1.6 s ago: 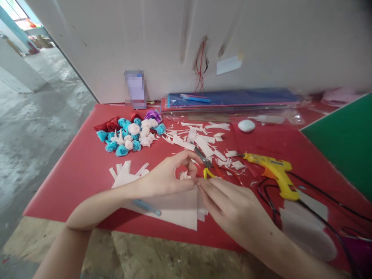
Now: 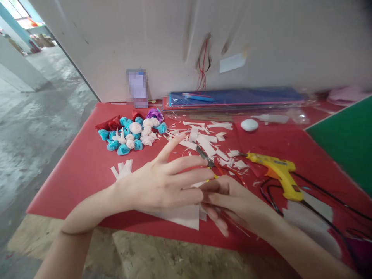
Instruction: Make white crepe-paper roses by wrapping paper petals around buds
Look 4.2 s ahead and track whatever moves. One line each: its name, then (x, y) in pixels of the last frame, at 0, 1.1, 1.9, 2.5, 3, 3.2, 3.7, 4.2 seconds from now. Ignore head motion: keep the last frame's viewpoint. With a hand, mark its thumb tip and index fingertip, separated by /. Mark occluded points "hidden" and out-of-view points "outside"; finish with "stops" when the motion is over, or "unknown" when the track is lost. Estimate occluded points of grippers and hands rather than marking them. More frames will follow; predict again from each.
white crepe-paper rose: (199, 191) (199, 224) (203, 230) (201, 232) (205, 225) (205, 222) (202, 227) (198, 236)
left hand: (188, 187)/(192, 198) (206, 215)/(203, 218) (214, 222)/(208, 223) (214, 224)/(209, 229) (211, 233)/(212, 232) (203, 223)/(206, 223) (197, 222)/(201, 225) (206, 229)/(199, 230)
right hand: (198, 194)/(198, 205) (206, 210)/(201, 219) (215, 214)/(206, 229) (213, 216)/(203, 229) (212, 214)/(213, 233) (212, 210)/(212, 229) (208, 215)/(210, 229) (207, 218)/(206, 233)

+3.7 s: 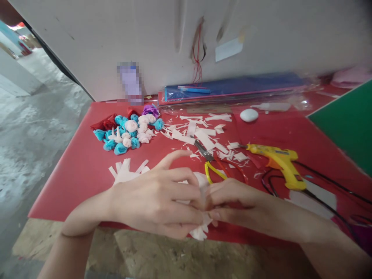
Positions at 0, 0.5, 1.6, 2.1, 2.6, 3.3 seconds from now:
white crepe-paper rose: (201, 225) (197, 233) (212, 239) (214, 236) (212, 218) (215, 201)
left hand: (194, 221)/(199, 223) (204, 227)/(197, 228) (212, 228)/(213, 231) (212, 222)/(218, 231) (210, 196)/(222, 217) (218, 215)/(220, 200)
right hand: (207, 211)/(209, 225) (206, 214)/(206, 230) (216, 215)/(207, 230) (221, 215)/(204, 229) (213, 205)/(211, 216) (216, 190)/(205, 200)

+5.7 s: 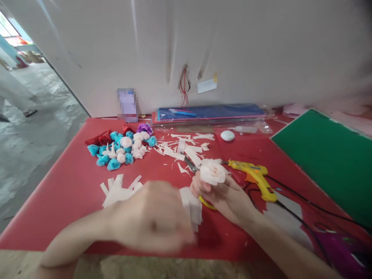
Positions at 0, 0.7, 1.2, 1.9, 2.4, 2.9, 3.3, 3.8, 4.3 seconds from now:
white crepe-paper rose: (212, 172) (193, 192) (198, 206) (200, 175) (203, 167) (203, 161) (205, 160) (215, 160) (206, 196)
white crepe-paper petal: hidden hidden hidden (188, 203) (188, 203) (188, 203) (190, 203) (185, 191) (191, 167)
right hand: (212, 178)/(209, 192) (194, 202)/(194, 218) (197, 200)/(185, 202) (197, 177)/(191, 187) (197, 171)/(193, 180) (194, 168)/(189, 177) (196, 169)/(191, 176) (202, 167)/(197, 177) (202, 184)/(193, 183)

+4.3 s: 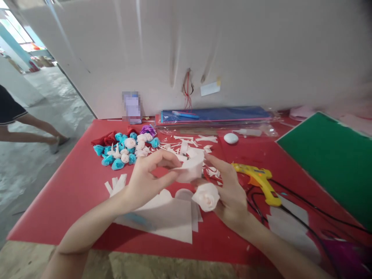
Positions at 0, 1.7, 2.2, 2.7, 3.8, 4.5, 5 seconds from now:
white crepe-paper rose: (206, 197) (214, 198) (207, 189) (207, 188) (197, 178) (202, 183) (199, 177)
white crepe-paper petal: (191, 167) (207, 180) (201, 170) (201, 172) (194, 166) stops
left hand: (179, 167)/(179, 168) (204, 197)/(202, 200) (202, 190)/(192, 198) (204, 189)/(192, 196) (196, 185)/(185, 198) (202, 191)/(189, 203) (200, 189)/(200, 189)
right hand: (203, 185)/(194, 184) (207, 190)/(205, 202) (202, 185)/(196, 195) unknown

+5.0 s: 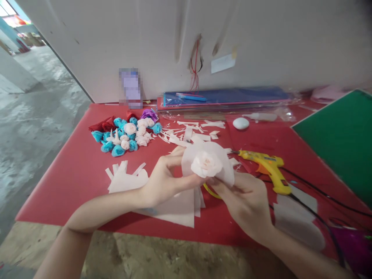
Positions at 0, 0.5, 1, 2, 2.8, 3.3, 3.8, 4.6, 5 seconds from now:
white crepe-paper rose: (206, 164) (213, 153) (213, 156) (207, 166) (199, 163) (201, 169) (198, 177) (195, 174) (195, 174)
white crepe-paper petal: (208, 153) (218, 156) (223, 169) (217, 180) (211, 177) (213, 165) (212, 170) (208, 173) (208, 177)
left hand: (208, 177)/(207, 177) (205, 169)/(207, 173) (199, 170)/(211, 155) (212, 185)/(200, 164) (201, 175)/(197, 173) (210, 186)/(204, 151) (212, 189)/(193, 186) (210, 182)/(193, 178) (215, 185)/(195, 175)
right hand: (203, 175)/(220, 198) (211, 168)/(209, 175) (214, 169)/(208, 175) (205, 183)/(215, 206) (207, 184)/(209, 200) (202, 182)/(222, 210) (207, 184)/(226, 212) (208, 187)/(213, 202) (210, 188)/(209, 202)

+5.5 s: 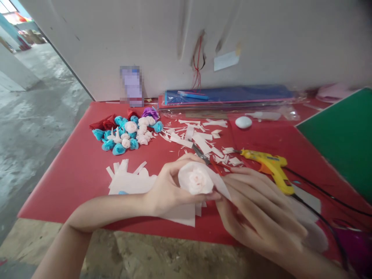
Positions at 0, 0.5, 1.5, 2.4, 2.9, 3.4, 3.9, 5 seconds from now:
white crepe-paper rose: (197, 181) (194, 175) (198, 179) (204, 189) (201, 214) (202, 223) stops
left hand: (224, 200)/(208, 186) (215, 188)/(206, 173) (214, 204)/(220, 188) (187, 166)/(207, 153) (198, 212)/(207, 216) (206, 222)/(209, 229) (210, 218)/(213, 225) (215, 218)/(217, 220)
right hand: (219, 189)/(210, 193) (216, 182)/(210, 187) (216, 187)/(228, 214) (226, 183)/(207, 179) (216, 192)/(206, 204) (215, 200)/(199, 212) (220, 207)/(206, 211) (208, 213)/(207, 224)

